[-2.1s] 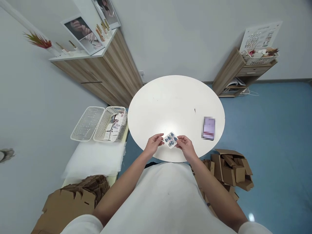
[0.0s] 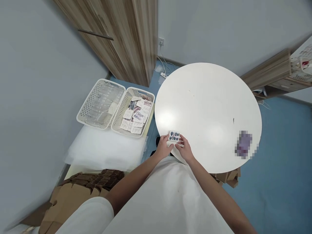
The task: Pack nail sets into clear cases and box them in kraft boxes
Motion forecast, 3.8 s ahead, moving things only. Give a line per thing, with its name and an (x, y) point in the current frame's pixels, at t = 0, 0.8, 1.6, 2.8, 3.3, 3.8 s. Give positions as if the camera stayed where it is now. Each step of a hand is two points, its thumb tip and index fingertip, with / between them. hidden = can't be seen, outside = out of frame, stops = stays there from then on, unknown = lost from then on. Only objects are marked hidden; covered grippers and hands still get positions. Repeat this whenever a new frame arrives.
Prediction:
white card of blue press-on nails: (174, 136) (167, 131) (166, 122) stops
left hand: (173, 145)/(170, 134) (164, 145)/(164, 135) (162, 135)/(162, 124) (170, 159)/(167, 147) unknown
right hand: (176, 145)/(180, 136) (168, 146)/(166, 137) (165, 137)/(165, 128) (177, 160)/(174, 146) (191, 180)/(184, 166) (166, 180)/(159, 166)

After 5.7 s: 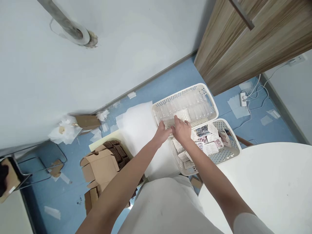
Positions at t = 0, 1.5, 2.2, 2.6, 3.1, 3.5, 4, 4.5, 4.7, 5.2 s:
clear hinged plastic case: (169, 124) outside outside outside outside outside outside outside outside outside
left hand: (171, 130)/(168, 121) outside outside outside outside outside outside outside outside outside
right hand: (173, 126)/(175, 115) outside outside outside outside outside outside outside outside outside

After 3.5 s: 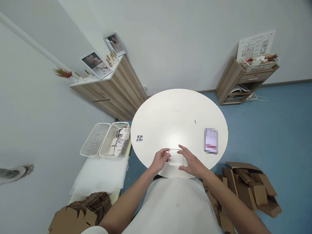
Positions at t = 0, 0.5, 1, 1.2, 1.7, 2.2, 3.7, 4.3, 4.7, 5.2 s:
clear hinged plastic case: (175, 157) (175, 158) (175, 158) (176, 157) (174, 154) (164, 153) (174, 143) stops
left hand: (170, 153)/(170, 150) (173, 170)/(171, 148) (177, 169)/(177, 160) (171, 162)/(172, 155) (170, 160)/(171, 158) (161, 160)/(160, 156) (170, 155)/(169, 143) (169, 155)/(165, 144) (139, 146)/(138, 140) (139, 143)/(139, 135)
right hand: (181, 168)/(177, 154) (179, 168)/(177, 155) (175, 152)/(176, 152) (176, 151)/(178, 150) (176, 148)/(175, 146) (168, 160)/(170, 151) (175, 154)/(179, 144) (176, 152)/(181, 142) (151, 143)/(152, 137) (143, 142)/(144, 135)

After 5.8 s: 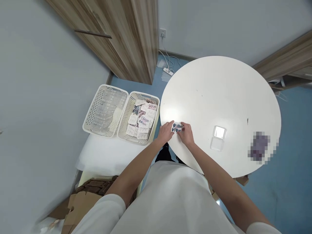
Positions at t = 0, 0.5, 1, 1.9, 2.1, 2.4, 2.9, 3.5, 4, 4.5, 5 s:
white card of blue press-on nails: (177, 127) (202, 145) (218, 149) (216, 144) (217, 144) (217, 143) (220, 146) (230, 181) (238, 197) (238, 196) (238, 199)
clear hinged plastic case: (218, 138) (218, 138) (218, 138) (218, 138) (218, 138) (218, 138) (221, 142) (231, 175) (242, 191) (238, 194) (237, 198)
left hand: (173, 132)/(174, 122) (196, 149)/(199, 138) (212, 153)/(213, 142) (208, 148)/(213, 137) (210, 149)/(210, 136) (212, 145)/(207, 139) (214, 145)/(210, 142) (223, 179)/(218, 170) (230, 191)/(226, 181) (229, 187)/(225, 180) (234, 203)/(226, 190)
right hand: (179, 132)/(181, 123) (204, 152)/(209, 140) (219, 155)/(221, 144) (216, 150)/(217, 139) (217, 151)/(221, 139) (220, 149)/(222, 138) (221, 151)/(223, 139) (245, 178)/(235, 166) (256, 193)/(248, 178) (254, 206)/(242, 183) (244, 206)/(240, 187)

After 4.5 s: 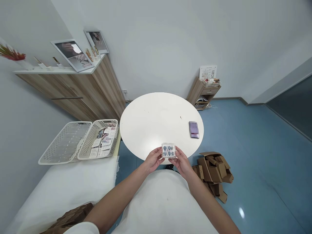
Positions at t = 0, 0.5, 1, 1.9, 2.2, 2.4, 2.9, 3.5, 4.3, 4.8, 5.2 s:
white card of blue press-on nails: (168, 151) (170, 154) (172, 154) (176, 144) (159, 141) (144, 139) (130, 132) (130, 130) stops
clear hinged plastic case: (168, 150) (170, 154) (172, 154) (176, 143) (159, 140) (144, 139) (130, 132) (130, 131) stops
left hand: (163, 150)/(163, 149) (168, 158)/(168, 157) (171, 158)/(170, 157) (173, 148)/(169, 144) (156, 146)/(154, 142) (141, 143)/(139, 140) (129, 135)/(126, 133) (128, 137)/(126, 131) (134, 154)/(131, 151) (129, 164)/(127, 162) (104, 185)/(102, 183)
right hand: (177, 151)/(174, 146) (176, 157)/(177, 151) (178, 155)/(177, 151) (180, 144)/(180, 142) (163, 141)/(164, 140) (148, 141)/(149, 138) (133, 137)/(136, 131) (131, 137)/(136, 129) (141, 152)/(142, 147) (135, 162)/(134, 159) (114, 177)/(114, 173)

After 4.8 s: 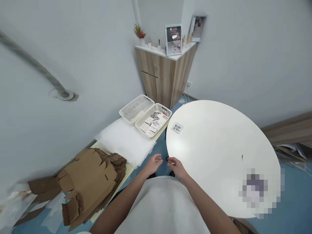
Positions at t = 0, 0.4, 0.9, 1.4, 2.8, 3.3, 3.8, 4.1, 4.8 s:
white foam wrapping sheet: (125, 140) (125, 140) (125, 140) (123, 139) (139, 145) (180, 154) (205, 158) (206, 155) (203, 156)
left hand: (162, 160)/(161, 156) (139, 158)/(139, 154) (136, 148)/(136, 147) (134, 146)/(136, 148) (140, 150)/(133, 149) (182, 158)/(172, 148) (194, 168)/(193, 155) (193, 166)/(194, 156) (194, 165)/(194, 158)
right hand: (168, 164)/(167, 159) (147, 159)/(148, 155) (139, 150)/(141, 142) (137, 158)/(133, 148) (155, 147)/(147, 142) (204, 160)/(205, 151) (217, 182)/(218, 174) (218, 182)/(219, 173) (218, 177)/(221, 170)

